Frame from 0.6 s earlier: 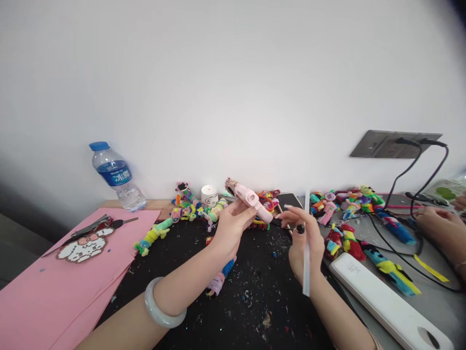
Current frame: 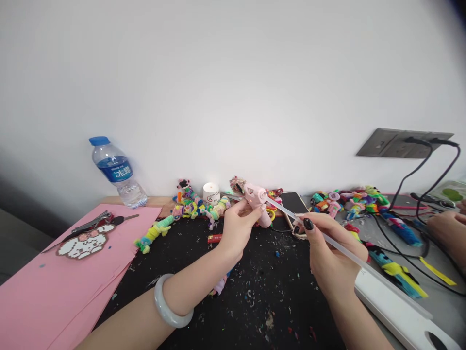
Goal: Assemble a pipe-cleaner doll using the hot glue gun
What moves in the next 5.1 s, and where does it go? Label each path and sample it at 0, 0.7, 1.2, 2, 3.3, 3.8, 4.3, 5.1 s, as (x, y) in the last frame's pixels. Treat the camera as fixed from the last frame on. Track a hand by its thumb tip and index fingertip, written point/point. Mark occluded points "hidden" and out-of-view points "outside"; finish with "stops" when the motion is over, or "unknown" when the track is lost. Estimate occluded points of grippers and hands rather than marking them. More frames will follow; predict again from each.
pink hot glue gun: (253, 196) (262, 201) (261, 201) (268, 203) (281, 229) (273, 236) stops
long translucent glue stick: (342, 250) (350, 252) (348, 252) (354, 255) (346, 236) (320, 229) (319, 228) (317, 228)
blue and pink pipe-cleaner doll body: (221, 282) (221, 282) (221, 282) (221, 282) (221, 282) (217, 269) (217, 269) (208, 256)
left hand: (264, 206)/(264, 199) (270, 217)/(268, 209) (270, 216)/(268, 208) (272, 219)/(271, 213) (216, 247)/(221, 230) (214, 310)/(229, 247) (215, 310)/(231, 246) (219, 289)/(221, 232)
right hand: (306, 223)/(302, 220) (308, 223)/(304, 223) (303, 222)/(300, 218) (299, 222)/(296, 217) (270, 237)/(267, 235) (264, 250)/(259, 248) (267, 248)/(260, 247) (268, 250)/(260, 250)

